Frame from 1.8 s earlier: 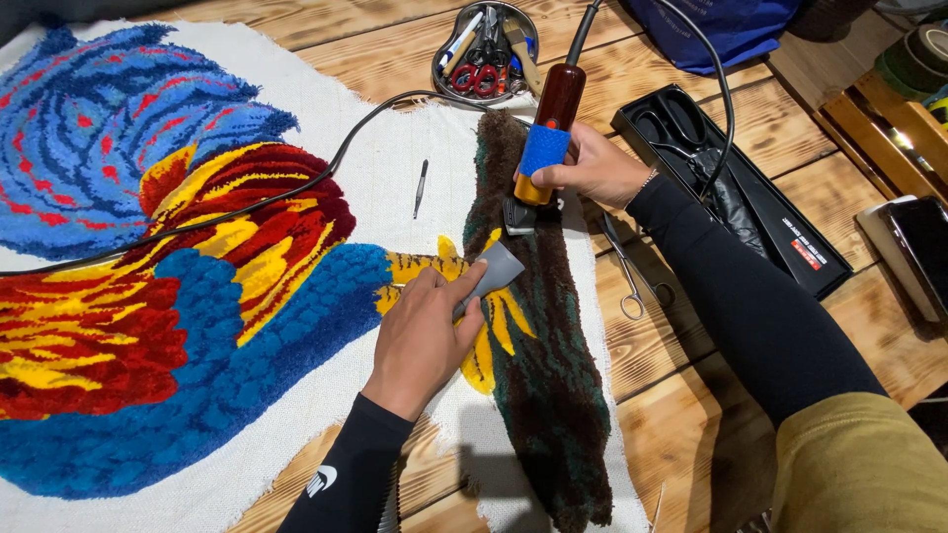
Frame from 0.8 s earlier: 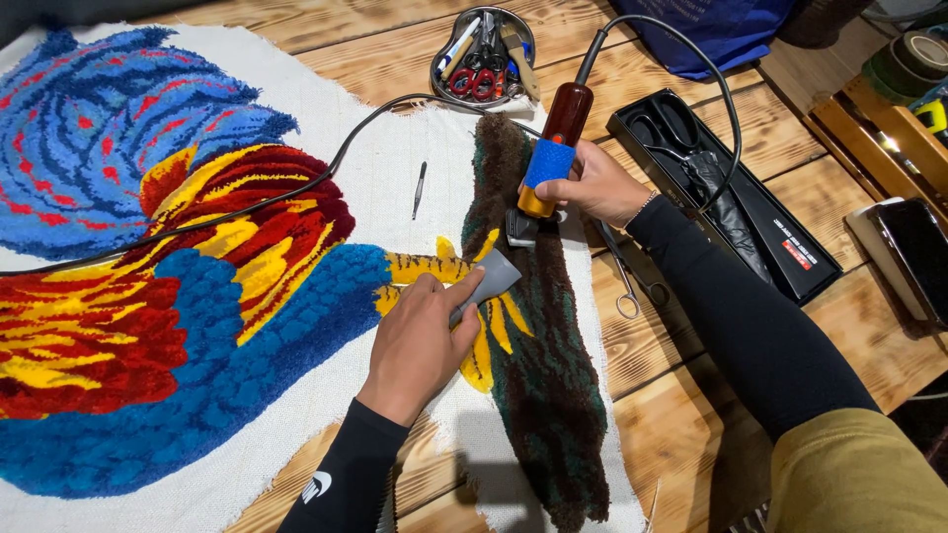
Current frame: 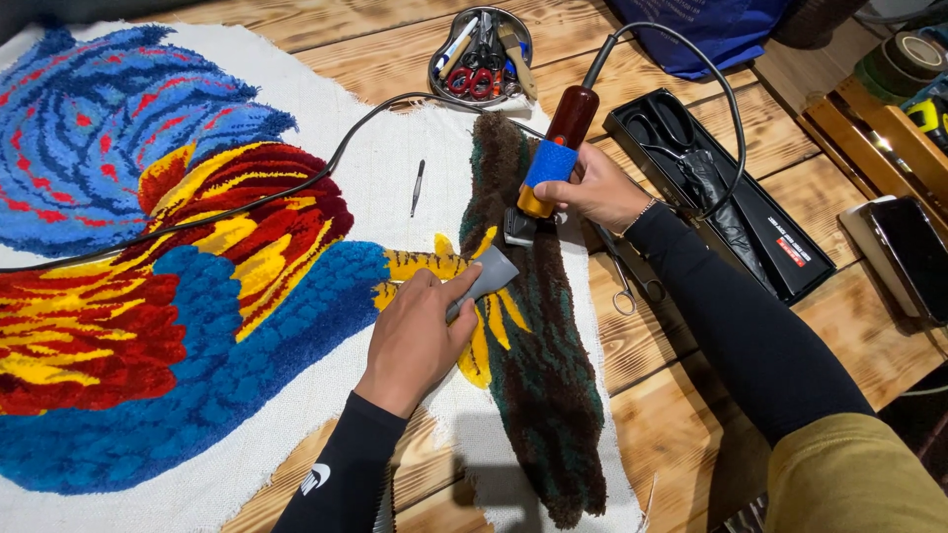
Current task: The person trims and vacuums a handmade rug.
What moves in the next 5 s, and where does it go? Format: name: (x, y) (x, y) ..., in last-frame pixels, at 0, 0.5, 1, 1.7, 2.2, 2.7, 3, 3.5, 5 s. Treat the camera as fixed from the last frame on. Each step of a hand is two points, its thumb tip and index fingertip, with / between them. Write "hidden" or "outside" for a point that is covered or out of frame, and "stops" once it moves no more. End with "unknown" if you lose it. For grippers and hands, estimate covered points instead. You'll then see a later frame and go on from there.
red and gold electric trimmer with blue tape: (552, 164) (552, 173) (556, 171) (665, 122) (691, 106) (680, 109) (688, 105) (671, 106) (662, 118)
gray vacuum nozzle with hose: (490, 274) (488, 277) (485, 283) (504, 205) (535, 270) (553, 382) (473, 256) (526, 353) (477, 240)
left hand: (470, 304)/(475, 267) (469, 306)/(474, 268) (465, 313)/(471, 276) (492, 231)/(489, 192) (527, 299)/(518, 273) (525, 408)/(549, 371) (455, 279)/(463, 242) (497, 374)/(523, 338) (468, 268)/(458, 235)
right hand: (538, 189)/(545, 166) (538, 196)/(543, 171) (540, 192)/(546, 168) (637, 120)/(638, 129) (661, 102)/(670, 108) (648, 109)/(652, 118) (656, 103)/(658, 111) (638, 106)/(644, 111) (684, 81)/(649, 104)

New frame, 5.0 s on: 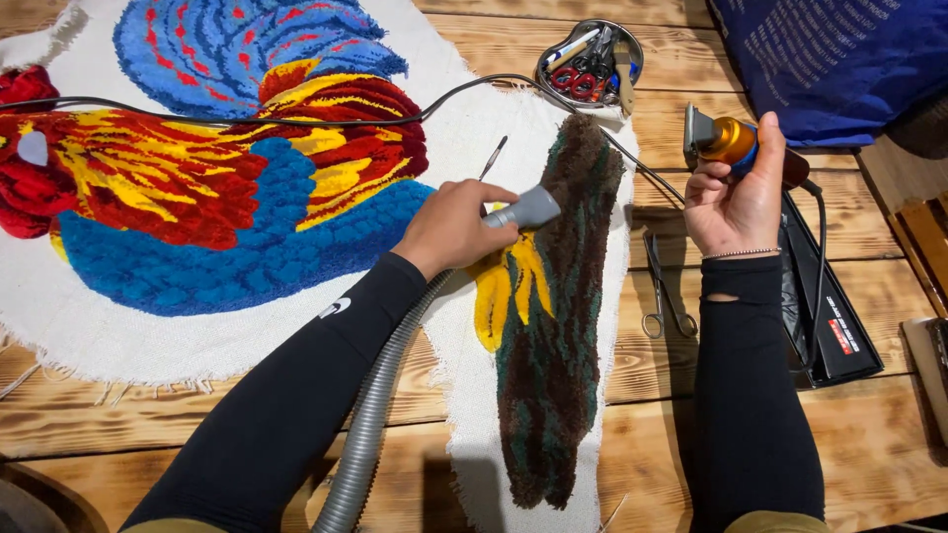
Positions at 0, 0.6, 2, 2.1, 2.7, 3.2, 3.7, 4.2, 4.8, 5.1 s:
red and gold electric trimmer with blue tape: (744, 148) (744, 145) (708, 149) (690, 151) (767, 135) (772, 134) (713, 145) (720, 154) stops
gray vacuum nozzle with hose: (529, 210) (515, 231) (529, 170) (558, 175) (604, 194) (620, 245) (603, 129) (510, 142) stops
left hand: (513, 232)/(513, 202) (496, 246)/(498, 221) (503, 201)/(508, 161) (528, 208)/(533, 172) (592, 204)/(588, 179) (591, 247)/(601, 233) (564, 162)/(578, 127) (488, 163)/(482, 137) (482, 166)/(472, 146) (485, 170)/(477, 148)
right hand: (776, 115)/(734, 133) (774, 112)/(733, 130) (727, 117)/(685, 141) (705, 119)/(665, 143) (805, 103)/(756, 117) (811, 99)/(760, 114) (737, 110)/(696, 135) (744, 118)/(702, 139) (746, 123)/(713, 140) (744, 122)/(715, 138)

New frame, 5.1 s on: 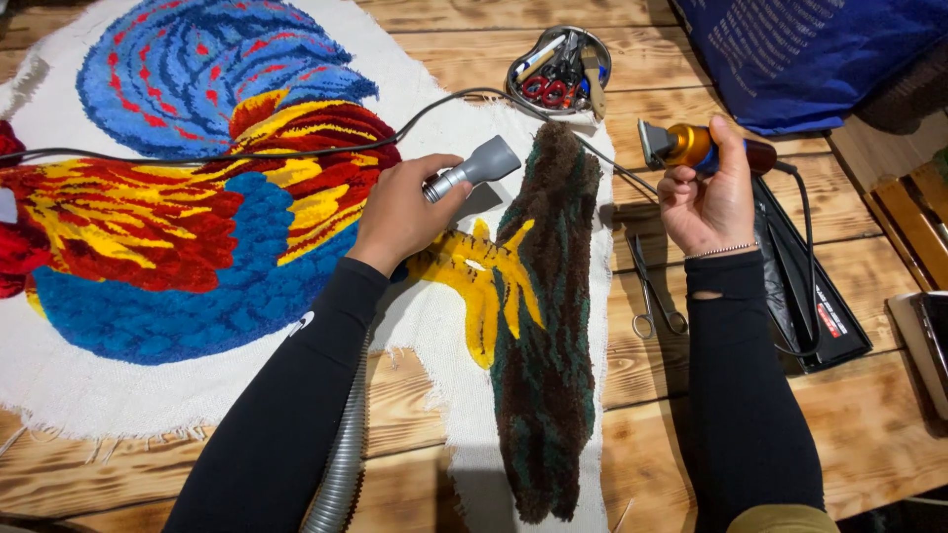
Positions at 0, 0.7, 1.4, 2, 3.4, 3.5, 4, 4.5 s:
red and gold electric trimmer with blue tape: (708, 150) (694, 143) (707, 194) (701, 275) (614, 290) (607, 292) (600, 295) (598, 301)
gray vacuum nozzle with hose: (487, 163) (506, 229) (483, 293) (486, 300) (500, 420) (499, 420) (491, 443) (489, 442)
left hand: (468, 188)/(458, 165) (474, 253)/(476, 220) (446, 317)/(450, 280) (453, 324)/(451, 290) (465, 448)/(471, 406) (465, 448)/(471, 406) (453, 473)/(460, 430) (453, 472)/(460, 430)
right hand: (723, 119)/(695, 136) (704, 113)/(675, 134) (676, 188)/(678, 195) (672, 276)/(672, 276) (588, 311)/(598, 292) (583, 314)/(594, 293) (576, 321)/(590, 288) (570, 330)/(581, 290)

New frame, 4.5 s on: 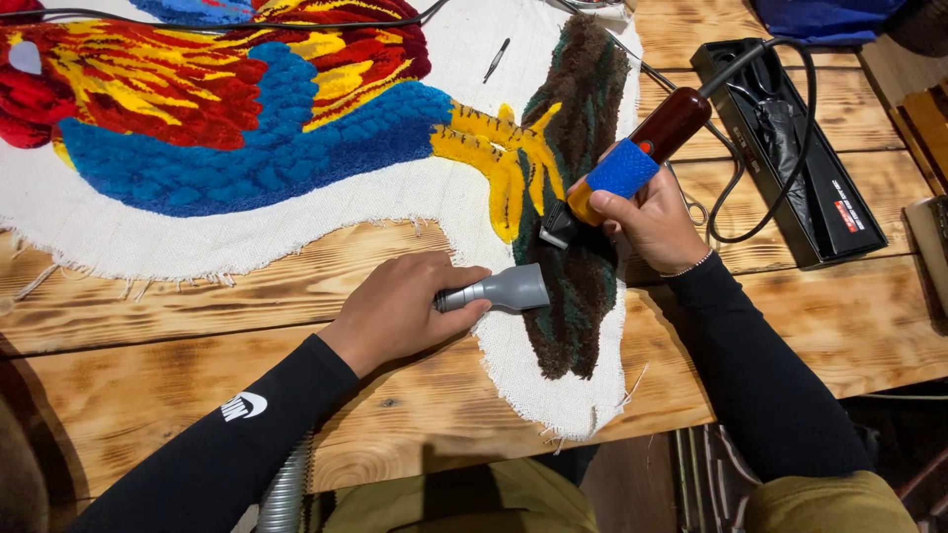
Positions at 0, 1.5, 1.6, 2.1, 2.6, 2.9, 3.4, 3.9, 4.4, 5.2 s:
red and gold electric trimmer with blue tape: (624, 170) (605, 184) (607, 182) (615, 175) (616, 177) (621, 174) (641, 155) (633, 164) (623, 172) (619, 173)
right hand: (595, 195)/(607, 164) (583, 210)/(584, 184) (587, 207)/(588, 179) (589, 196)/(600, 167) (591, 201)/(599, 170) (592, 198)/(603, 170) (616, 172)/(622, 165) (603, 185)/(611, 174) (595, 194)/(607, 172) (591, 195)/(605, 175)

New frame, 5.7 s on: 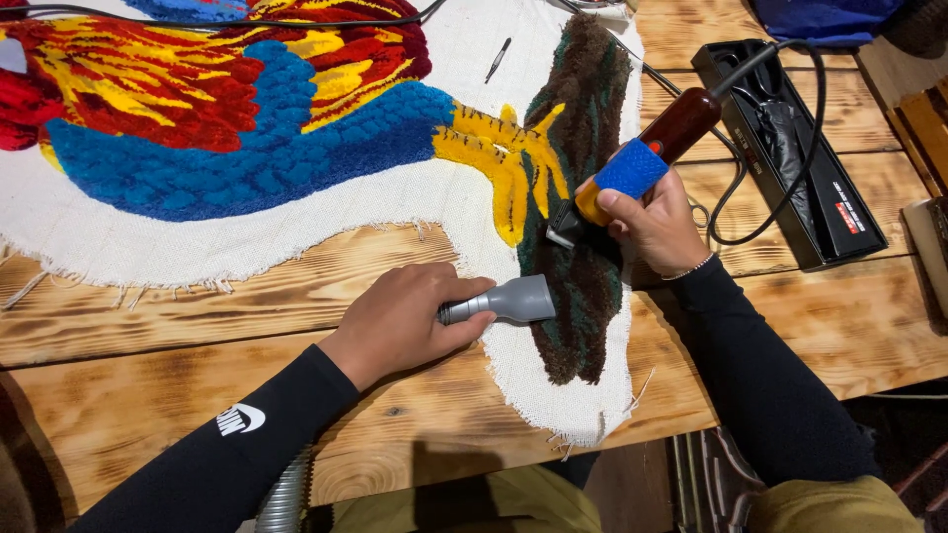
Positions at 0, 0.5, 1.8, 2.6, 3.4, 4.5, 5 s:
red and gold electric trimmer with blue tape: (633, 172) (612, 181) (599, 178) (600, 179) (592, 187) (619, 148) (710, 120)
gray vacuum nozzle with hose: (520, 299) (520, 301) (522, 306) (522, 305) (521, 305) (523, 287) (561, 272)
left hand: (484, 321)/(490, 293) (484, 321)/(493, 296) (489, 328)/(492, 298) (487, 328)/(493, 299) (486, 328)/(494, 300) (491, 309)/(494, 280) (536, 291)/(534, 261)
right hand: (603, 192)/(615, 167) (587, 205)/(595, 180) (583, 207)/(579, 178) (587, 207)/(581, 181) (583, 217)/(568, 188) (614, 174)/(594, 153) (691, 150)/(693, 129)

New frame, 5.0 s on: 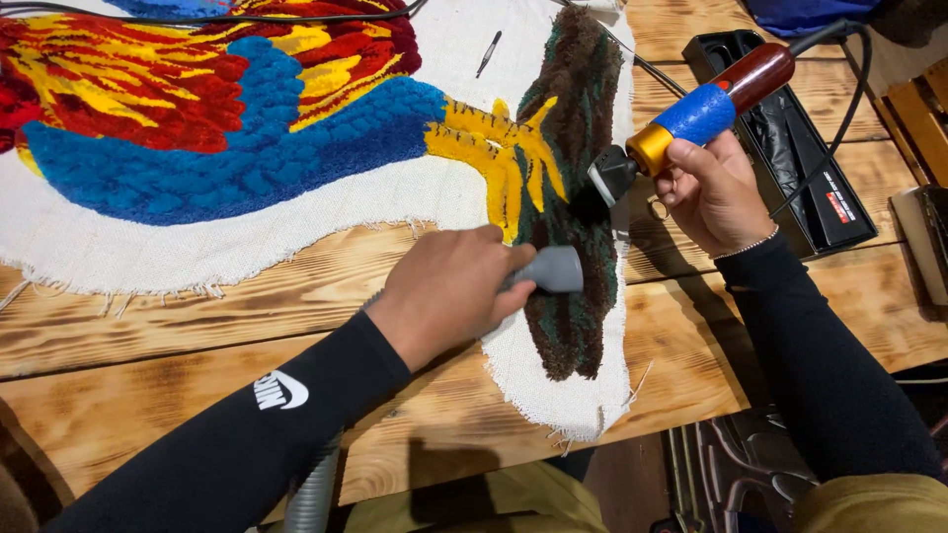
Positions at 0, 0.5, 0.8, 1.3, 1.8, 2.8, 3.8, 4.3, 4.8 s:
red and gold electric trimmer with blue tape: (696, 116) (659, 142) (617, 158) (701, 231) (668, 327) (665, 326) (647, 322) (639, 314) (649, 325)
gray vacuum nozzle with hose: (551, 271) (541, 285) (515, 264) (524, 249) stops
left hand: (526, 290)/(523, 260) (508, 301)/(510, 270) (484, 285)/(487, 257) (489, 263)/(495, 240) (486, 256)/(505, 230) (487, 247)/(503, 227) stops
right hand: (677, 146)/(679, 125) (634, 165)/(645, 147) (596, 185)/(608, 141) (670, 250)/(687, 213) (633, 334)/(695, 304) (628, 332)/(697, 305) (610, 330)/(677, 303) (601, 321)/(669, 295) (612, 330)/(680, 308)

